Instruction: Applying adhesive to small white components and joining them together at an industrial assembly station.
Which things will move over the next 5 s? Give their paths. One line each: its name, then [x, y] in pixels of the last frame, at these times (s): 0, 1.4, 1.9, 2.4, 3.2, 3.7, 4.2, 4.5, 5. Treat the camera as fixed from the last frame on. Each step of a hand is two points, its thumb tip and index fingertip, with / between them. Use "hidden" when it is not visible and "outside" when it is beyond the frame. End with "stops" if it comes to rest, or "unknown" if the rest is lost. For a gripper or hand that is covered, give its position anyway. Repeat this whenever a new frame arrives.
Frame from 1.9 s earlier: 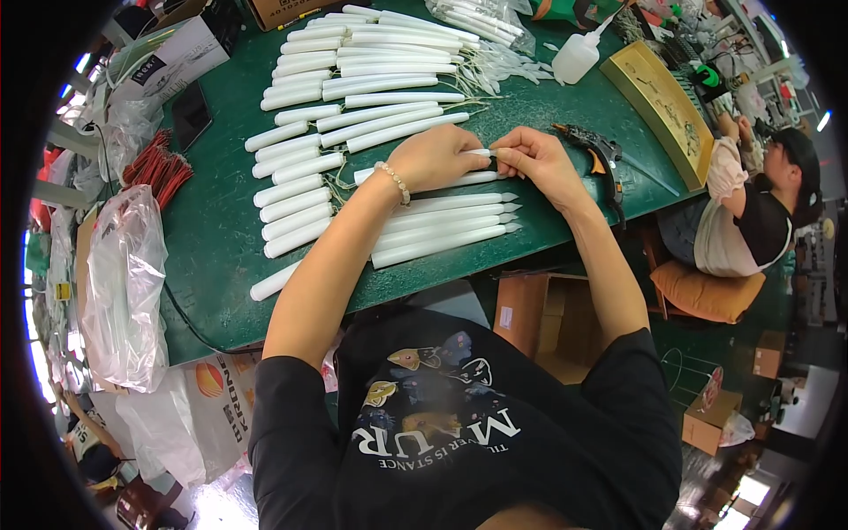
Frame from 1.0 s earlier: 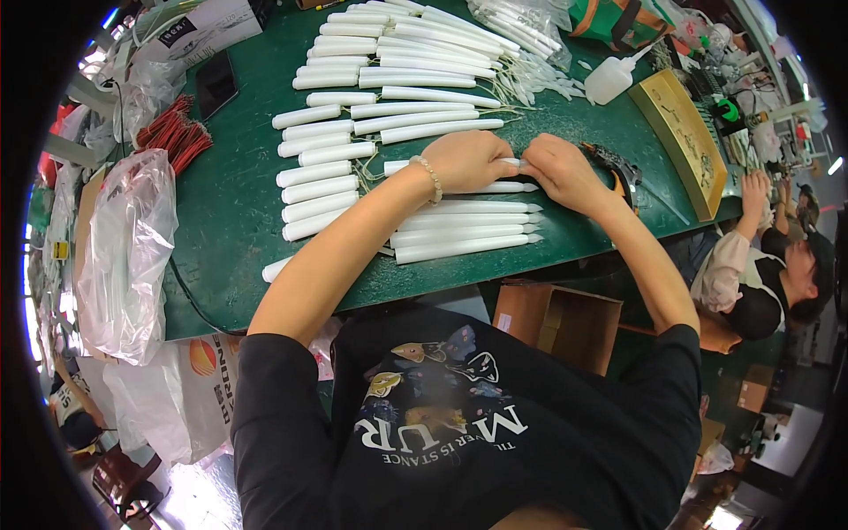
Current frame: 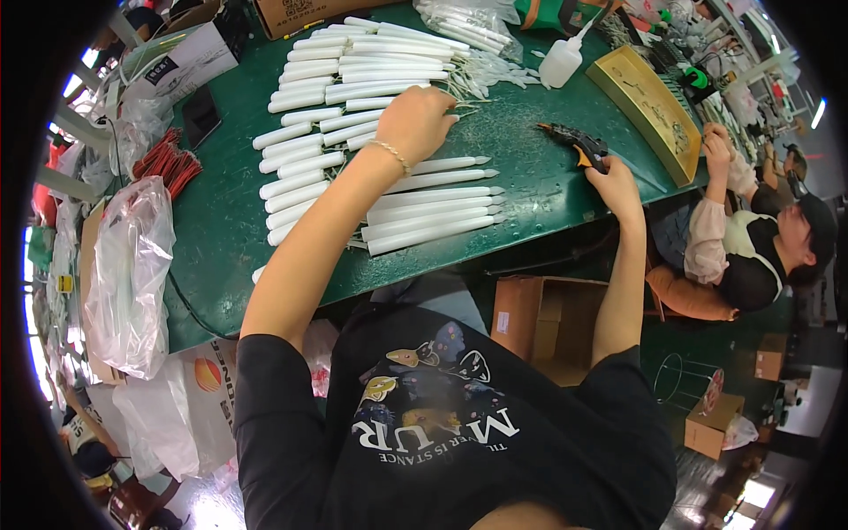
black and orange hot glue gun: [582, 143] [543, 105] [539, 144] [535, 141] [535, 141] [548, 138] stops
long white candle tube: [366, 139] [364, 150] [365, 149] [365, 149] [365, 149] [364, 153] stops
right hand: [590, 168]/[601, 162] [535, 133]/[531, 110] [530, 156]/[526, 163] [528, 154]/[525, 161] [527, 154]/[527, 165] [576, 145]/[579, 174] [543, 89]/[549, 88] [539, 84]/[540, 78] [559, 97]/[564, 93]

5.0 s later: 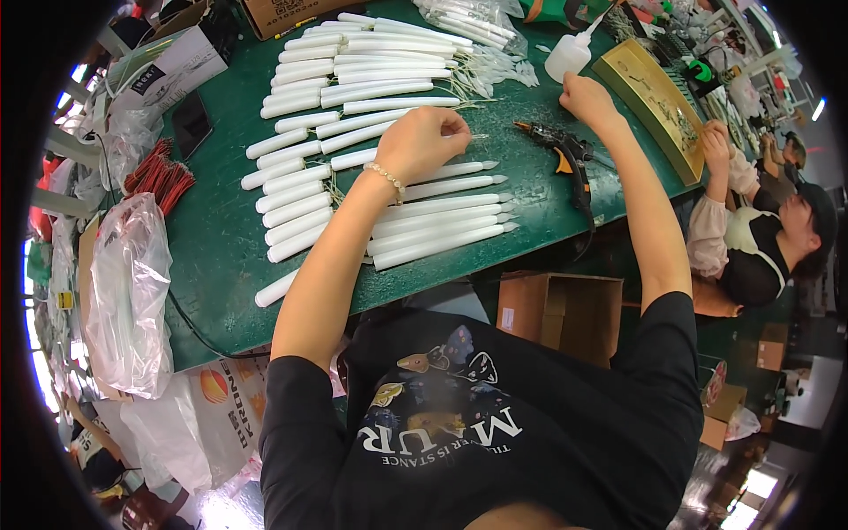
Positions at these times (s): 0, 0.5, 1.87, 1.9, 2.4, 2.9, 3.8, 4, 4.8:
long white candle tube: [358, 158] [357, 159] [351, 162] [351, 162] [350, 162] [358, 162] [405, 152] stops
translucent flame-shaped tip: hidden [570, 88] [486, 149] [487, 149] [488, 150] [486, 147] [477, 145] stops
right hand: [565, 93]/[569, 88] [571, 94]/[573, 87] [502, 150]/[490, 141] [501, 150]/[490, 141] [498, 151]/[486, 141] [492, 150]/[482, 142] [486, 143]/[478, 139] [481, 142]/[475, 141] [483, 145]/[492, 138]

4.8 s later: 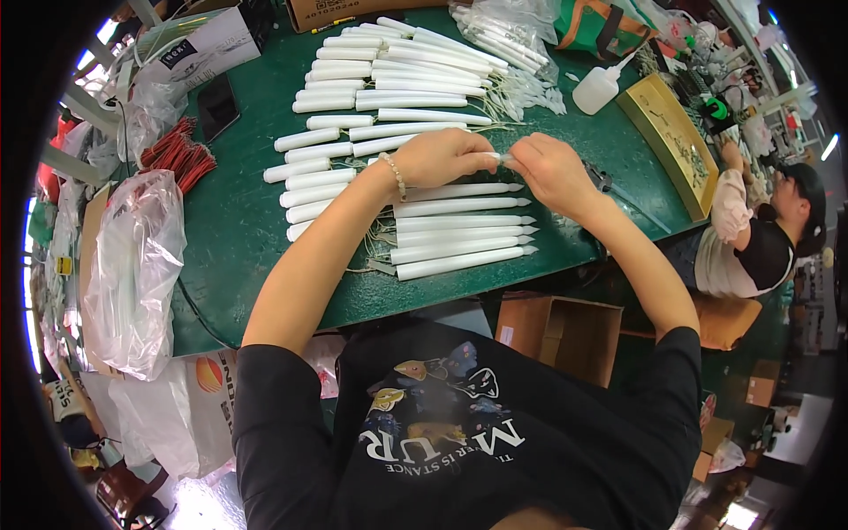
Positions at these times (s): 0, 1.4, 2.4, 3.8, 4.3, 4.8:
black and orange hot glue gun: [595, 176] [585, 172] [573, 124] [580, 165] [581, 167] [604, 170]
long white candle tube: [437, 159] [388, 176] stops
long white candle tube: [384, 144] [401, 141] [400, 148] [390, 149] stops
left hand: [493, 161]/[484, 163] [492, 128]/[488, 126] [509, 145]/[500, 143] [498, 136]/[491, 137] stops
right hand: [510, 163]/[519, 157] [590, 198]/[602, 188] [547, 148]/[549, 129] [564, 173]/[555, 180] [566, 171]/[558, 183] [606, 147]/[621, 163]

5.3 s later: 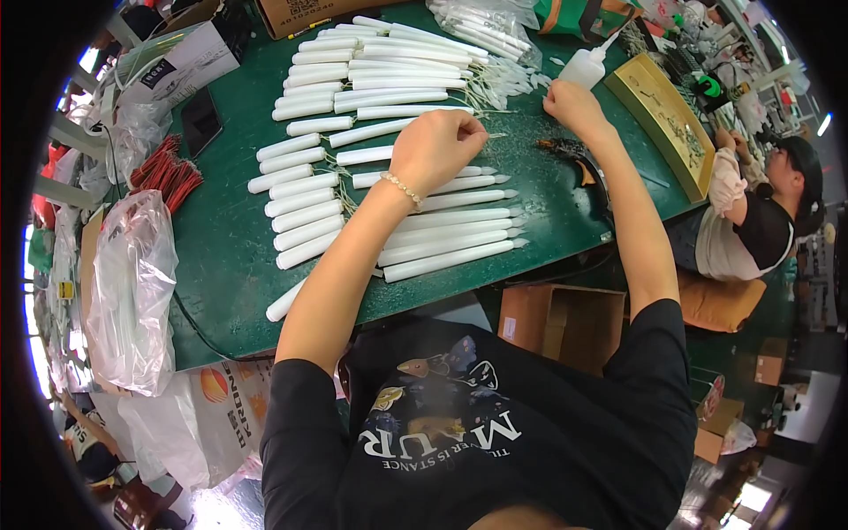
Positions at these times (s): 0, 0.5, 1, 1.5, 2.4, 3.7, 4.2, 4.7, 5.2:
long white candle tube: [366, 155] [362, 157] [360, 158] [364, 158] [363, 157] [377, 158] [374, 158] [373, 158] [457, 159]
translucent flame-shaped tip: [547, 87] [510, 144] [509, 148] [504, 151] [498, 146] [494, 149] [493, 139] [491, 143] [487, 157]
left hand: [483, 136]/[473, 137] [480, 143]/[472, 146] [479, 147]/[473, 149] [481, 150]/[477, 149] [480, 148]/[474, 143] [485, 162]/[478, 149] [477, 143]/[471, 139] [473, 151]/[466, 144] [437, 122]/[434, 112]
right hand: [546, 100]/[554, 97] [521, 142]/[513, 138] [520, 145]/[513, 140] [513, 149]/[507, 146] [507, 145]/[500, 143] [500, 146]/[495, 147] [496, 142]/[512, 140] [512, 134]/[517, 132] [587, 184]/[600, 170]

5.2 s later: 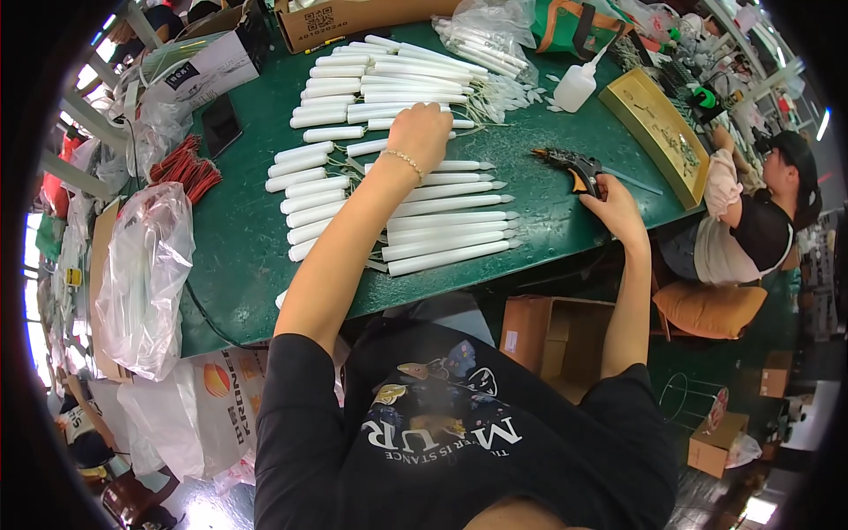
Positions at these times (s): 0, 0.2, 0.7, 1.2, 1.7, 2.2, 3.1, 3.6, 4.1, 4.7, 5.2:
black and orange hot glue gun: [576, 166] [575, 165] [542, 113] [523, 107] [550, 152] [543, 154] [553, 154] [579, 156] stops
translucent flame-shaped tip: hidden hidden hidden hidden hidden hidden hidden hidden [538, 108] [500, 147] [495, 151]
left hand: [443, 135]/[440, 125] [462, 135]/[461, 130] [468, 138]/[470, 136] [480, 143]/[471, 139] [471, 136]/[463, 135] [471, 139]/[465, 136] [471, 140]/[466, 137] [468, 147]/[464, 145] [469, 146]/[466, 141] [474, 150]/[472, 149] [476, 152]/[473, 151]
right hand: [583, 193]/[596, 181] [588, 189]/[597, 179] [523, 140]/[523, 133] [505, 138]/[509, 126] [548, 163]/[538, 173] [536, 164]/[534, 180] [548, 161]/[547, 177] [584, 127]/[593, 133] [539, 114]/[542, 111] [509, 147]/[501, 141] [506, 151]/[498, 146]

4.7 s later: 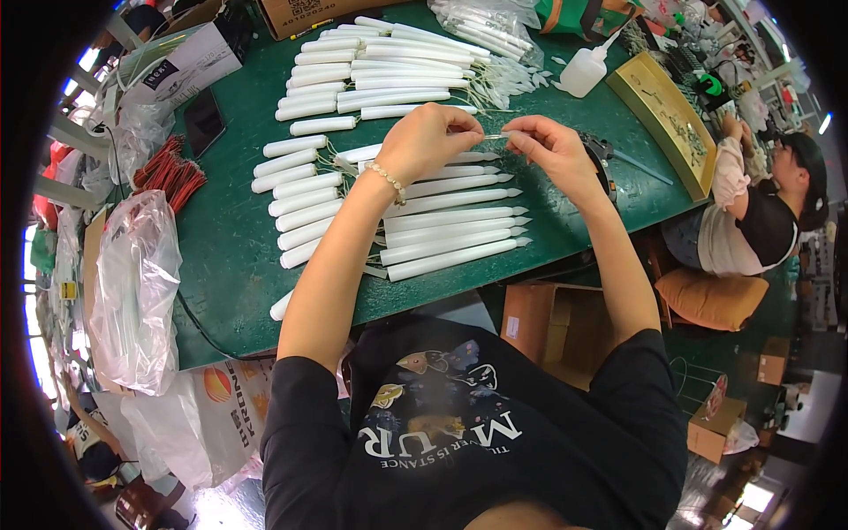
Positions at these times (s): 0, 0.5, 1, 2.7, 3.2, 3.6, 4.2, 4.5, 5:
long white candle tube: [360, 154] [361, 154] [363, 153] [373, 148] [376, 147] [382, 147] [382, 147] [458, 146] [458, 146]
long white candle tube: [392, 111] [392, 111] [392, 111] [392, 111] [392, 111] [392, 111] [392, 111] [415, 112] [422, 110]
translucent flame-shaped tip: [505, 135] [499, 139] [498, 141] [492, 130] [489, 133] [492, 132] [490, 136] [491, 146] [491, 146]
left hand: [477, 139]/[474, 137] [479, 140]/[476, 139] [478, 142]/[474, 137] [485, 142]/[475, 137] [484, 140]/[477, 133] [485, 141]/[478, 134] [477, 144]/[477, 134] [461, 115]/[461, 105] [484, 113]/[489, 107]
right hand: [515, 136]/[506, 129] [512, 140]/[502, 133] [509, 141]/[498, 137] [500, 134]/[495, 125] [495, 130]/[490, 129] [500, 132]/[505, 127] [506, 133]/[508, 128] [599, 158]/[614, 148] [596, 172]/[608, 162]

